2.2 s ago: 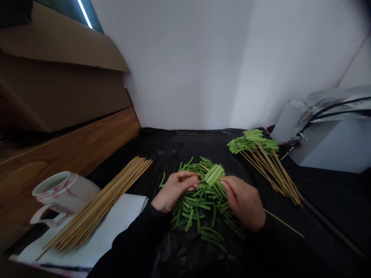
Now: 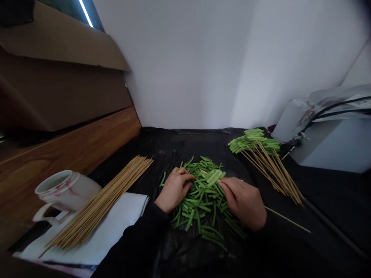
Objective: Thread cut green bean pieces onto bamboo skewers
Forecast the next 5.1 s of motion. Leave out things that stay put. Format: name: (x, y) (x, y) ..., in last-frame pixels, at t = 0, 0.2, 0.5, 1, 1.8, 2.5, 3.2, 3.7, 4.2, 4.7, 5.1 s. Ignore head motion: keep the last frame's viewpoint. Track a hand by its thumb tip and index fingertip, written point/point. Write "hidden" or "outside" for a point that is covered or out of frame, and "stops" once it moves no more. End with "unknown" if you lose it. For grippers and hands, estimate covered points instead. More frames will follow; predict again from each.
bamboo skewer with green bean pieces: (219, 181) (218, 181) (218, 180) (215, 183) (214, 183) (213, 185) (213, 187) stops
cut green bean piece: hidden hidden (190, 173) (197, 169) (196, 169) (196, 174) (198, 177) (199, 177) (200, 178) (201, 180) (203, 182)
left hand: (192, 183)/(197, 180) (194, 184)/(195, 184) (192, 173)/(194, 171) (195, 174)/(197, 170) (195, 175)/(195, 171) (197, 177)/(197, 174) (198, 179)/(198, 176) (199, 180)/(199, 177) (200, 181)/(200, 179) (201, 182)/(200, 180) (203, 183)/(201, 181)
right hand: (223, 186)/(219, 186) (223, 186)/(218, 186) (224, 186)/(218, 184) (221, 189)/(215, 186) (221, 189)/(215, 188) (221, 191)/(215, 194) (219, 191)/(215, 196) (219, 192)/(217, 201) (218, 192)/(216, 200) stops

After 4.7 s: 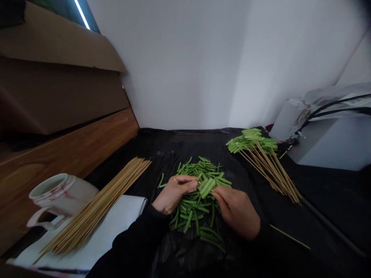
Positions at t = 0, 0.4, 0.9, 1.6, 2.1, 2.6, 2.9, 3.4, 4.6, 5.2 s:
cut green bean piece: hidden hidden hidden hidden (187, 179) (188, 168) (192, 172) (191, 174) (195, 177) (196, 178)
left hand: (198, 183)/(198, 181) (200, 184)/(199, 182) (196, 178)/(199, 180) (177, 169)/(177, 167) (186, 181)/(190, 179) (187, 173)/(190, 167) (191, 176)/(193, 172) (191, 176)/(194, 174) (195, 179)/(198, 179) (196, 181)/(198, 183)
right hand: (215, 194)/(213, 200) (214, 193)/(212, 199) (215, 192)/(211, 196) (218, 193)/(213, 192) (217, 192)/(214, 195) (217, 191)/(212, 193) (217, 191)/(213, 195) (217, 191)/(214, 197) (216, 193)/(212, 196) (215, 193)/(213, 200)

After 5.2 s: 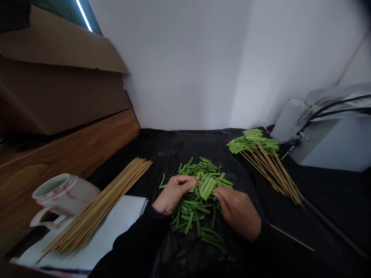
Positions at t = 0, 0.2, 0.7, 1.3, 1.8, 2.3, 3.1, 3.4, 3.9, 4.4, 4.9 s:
bamboo skewer with green bean pieces: (212, 191) (213, 190) (212, 192) (212, 191) (211, 190) (199, 177) (196, 171) (195, 171) (196, 172) (210, 179) (208, 183)
cut green bean piece: (198, 178) (198, 179) (198, 179) (198, 180) (198, 179) (183, 165) (174, 161) (175, 160) (176, 162) (194, 171) (193, 174)
left hand: (198, 182)/(200, 183) (198, 182)/(200, 183) (198, 183)/(200, 183) (199, 184)/(200, 184) (200, 184)/(201, 186) (191, 174)/(191, 167) (173, 161)/(181, 160) (178, 168)/(180, 163) (186, 171)/(186, 164) (187, 169)/(194, 167) (194, 176)/(192, 173)
right hand: (217, 194)/(214, 200) (217, 194)/(215, 201) (216, 194)/(215, 203) (216, 194)/(214, 202) (216, 194)/(213, 200) (218, 191)/(213, 191) (223, 187)/(216, 185) (223, 186)/(218, 188) (222, 187)/(217, 185) (222, 188)/(216, 185) (221, 191)/(215, 190)

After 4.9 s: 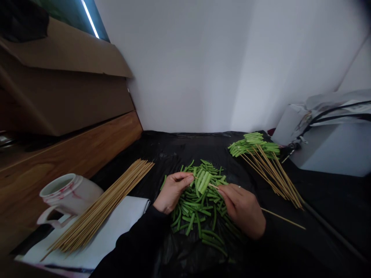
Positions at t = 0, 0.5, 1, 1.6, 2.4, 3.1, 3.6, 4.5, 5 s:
cut green bean piece: hidden hidden hidden hidden hidden hidden (182, 191) (187, 176) (188, 178)
left hand: (195, 178)/(194, 175) (196, 180)/(195, 177) (197, 181)/(195, 178) (196, 179)/(195, 177) (178, 163)/(187, 170) (179, 185)/(181, 184) (184, 191)/(182, 189) (187, 175)/(189, 171) (188, 175)/(187, 173)

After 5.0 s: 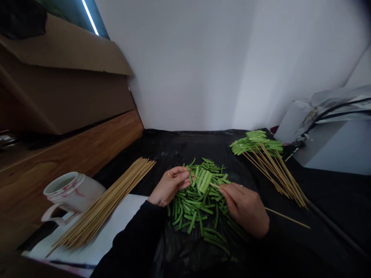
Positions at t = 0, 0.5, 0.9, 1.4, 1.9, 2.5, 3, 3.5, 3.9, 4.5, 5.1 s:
bamboo skewer with green bean pieces: (210, 184) (211, 184) (211, 184) (210, 184) (210, 184) (210, 185) (210, 185) (210, 185) (209, 182) (202, 171) (253, 139)
left hand: (190, 174)/(189, 172) (192, 174)/(191, 172) (191, 175)/(192, 172) (190, 174)/(191, 171) (191, 175)/(192, 172) (194, 177)/(195, 174) (195, 177)/(195, 175) (195, 175)/(196, 174) (199, 180)/(197, 175) (185, 168)/(184, 165) (188, 168)/(191, 165)
right hand: (224, 192)/(219, 195) (224, 192)/(220, 196) (224, 192)/(219, 193) (223, 192)/(220, 196) (223, 192)/(220, 196) (222, 193)/(217, 194) (222, 193)/(217, 195) (222, 192)/(218, 197) (222, 191)/(216, 191) (231, 186)/(226, 186) (268, 162)/(267, 161)

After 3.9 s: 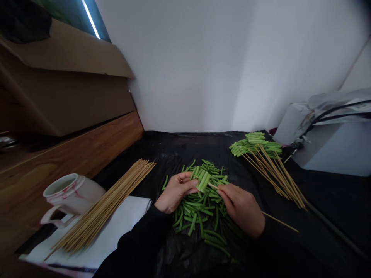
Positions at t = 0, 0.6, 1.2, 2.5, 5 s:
bamboo skewer with green bean pieces: (209, 184) (202, 173) (252, 141) (278, 153) (287, 153)
left hand: (199, 182)/(197, 176) (185, 169)/(184, 166) (188, 170)/(191, 167) (189, 172)/(193, 168) (127, 178)/(123, 179)
right hand: (222, 192)/(216, 192) (231, 187)/(226, 188) (267, 164)/(267, 163) (277, 169)/(275, 163) (231, 185)/(225, 185)

